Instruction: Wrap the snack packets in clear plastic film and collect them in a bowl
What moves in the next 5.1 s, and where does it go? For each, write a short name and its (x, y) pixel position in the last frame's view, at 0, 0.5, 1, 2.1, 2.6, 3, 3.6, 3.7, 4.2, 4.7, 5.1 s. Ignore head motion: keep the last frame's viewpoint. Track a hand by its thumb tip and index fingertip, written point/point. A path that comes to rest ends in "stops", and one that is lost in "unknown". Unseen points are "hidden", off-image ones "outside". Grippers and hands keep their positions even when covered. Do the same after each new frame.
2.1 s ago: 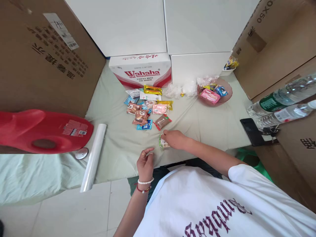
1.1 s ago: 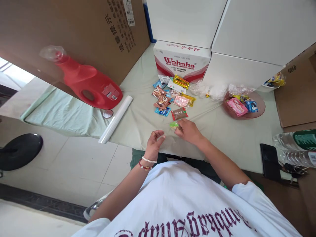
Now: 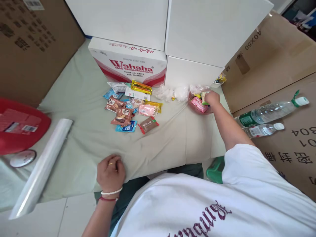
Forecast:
sheet of clear plastic film: (197, 90) (187, 96) (160, 151) (158, 144) (162, 155) (161, 153) (161, 153) (160, 154) (159, 150) (159, 153) (157, 155)
left hand: (117, 161)/(119, 158) (120, 164)/(122, 162) (159, 152)/(154, 146) (146, 143)/(148, 145) (154, 145)/(153, 149) (153, 142)/(152, 145) (145, 145)/(143, 148) (146, 141)/(143, 144) (144, 137)/(145, 140) (138, 139)/(141, 140) (150, 145)/(146, 141)
right hand: (207, 93)/(207, 95) (187, 97)/(185, 98) (166, 153)/(164, 145) (167, 147)/(166, 148) (167, 145)/(168, 145) (168, 150)/(166, 149) (170, 148)/(169, 148) (169, 150)/(167, 150) (171, 153)/(169, 153) (165, 139)/(167, 134) (161, 139)/(163, 140)

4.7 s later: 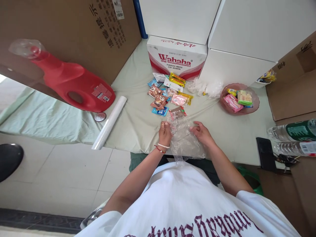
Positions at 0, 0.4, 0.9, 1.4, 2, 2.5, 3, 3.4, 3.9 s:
sheet of clear plastic film: (184, 137) (182, 138) (180, 139) (177, 139) (185, 139) (188, 138) (185, 139) (186, 136) (186, 136)
white snack packet: (173, 86) (173, 86) (173, 86) (173, 86) (173, 86) (173, 86) (173, 86) (173, 86) (189, 80)
left hand: (168, 121)/(169, 124) (176, 130)/(173, 126) (167, 132)/(162, 126) (147, 135)/(148, 136) (174, 135)/(173, 125) (172, 135)/(172, 124) (170, 137)/(170, 125) stops
right hand: (190, 128)/(192, 125) (187, 126)/(188, 128) (190, 125)/(191, 128) (192, 127)/(192, 130) (194, 127)/(195, 128) (205, 121)/(206, 119) (203, 152)/(198, 144) (184, 100)/(183, 99) (192, 81)/(190, 83)

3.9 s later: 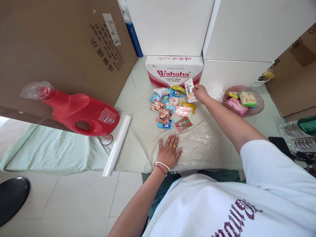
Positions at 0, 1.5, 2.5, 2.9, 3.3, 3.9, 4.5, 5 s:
white snack packet: (190, 90) (206, 108) stops
yellow snack bar: (180, 88) (175, 89) hidden hidden (195, 95) stops
blue snack packets: (176, 93) (176, 93) (176, 93) (175, 96) (231, 120) (231, 133) (205, 137) (185, 146)
right hand: (193, 90)/(191, 92) (181, 98)/(180, 94) (172, 98)/(173, 94) (180, 99)/(177, 98) (233, 124)/(231, 120) (232, 136)/(231, 134) (202, 138)/(202, 141) (191, 147)/(186, 143)

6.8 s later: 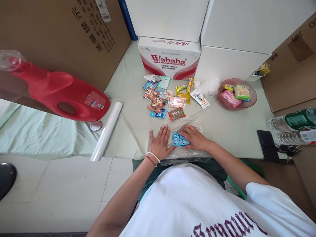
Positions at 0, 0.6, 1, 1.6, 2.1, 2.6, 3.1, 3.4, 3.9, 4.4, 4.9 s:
sheet of clear plastic film: (188, 142) (188, 142) (188, 142) (180, 143) (178, 139) (178, 135) (178, 135) (176, 136) (183, 134) (184, 135) (172, 134)
blue snack packets: (180, 140) (178, 140) (179, 139) (182, 138) (182, 138) (182, 138) (180, 134) (180, 135) (184, 133) (185, 135) (172, 133)
left hand: (175, 144)/(170, 129) (175, 144)/(170, 128) (174, 143)/(170, 128) (155, 144)/(164, 133) (163, 142)/(162, 142) (160, 143)/(164, 138) (172, 144)/(178, 143) (156, 133)/(154, 129) (185, 140)/(184, 135) (186, 146)/(186, 133) (174, 153)/(182, 144)
right hand: (184, 147)/(178, 133) (177, 146)/(173, 136) (178, 145)/(174, 134) (199, 155)/(193, 153) (193, 131)/(192, 134) (182, 123)/(181, 113) (183, 142)/(175, 140) (183, 143)/(174, 142) (185, 149)/(180, 148) (196, 136)/(195, 136) (173, 136)/(171, 135)

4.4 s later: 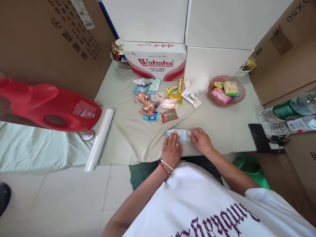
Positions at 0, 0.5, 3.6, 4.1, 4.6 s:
sheet of clear plastic film: (180, 136) (167, 135) (216, 85) stops
blue snack packets: (180, 136) (167, 135) (216, 85) stops
clear plastic bowl: (119, 61) (119, 61) (119, 61) (117, 53) (120, 80)
heap of assorted snack packets: (118, 53) (118, 53) (118, 53) (116, 47) (117, 72)
left hand: (181, 146)/(180, 134) (170, 154)/(176, 145) (119, 70)/(122, 68) (129, 62)/(124, 57) (124, 87)/(124, 89)
right hand: (189, 136)/(188, 135) (167, 138)/(166, 137) unknown

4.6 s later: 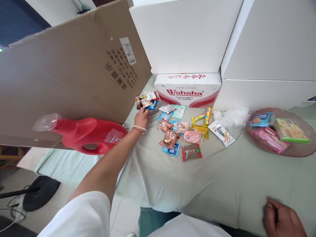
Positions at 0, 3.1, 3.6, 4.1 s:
clear plastic bowl: (149, 107) (256, 165) stops
heap of assorted snack packets: (147, 101) (182, 119) stops
small white paper bowl: hidden (144, 79) (197, 186) (199, 206)
left hand: (151, 112)/(151, 113) (143, 85)/(144, 86) (174, 189)/(184, 184) (182, 190)/(188, 176)

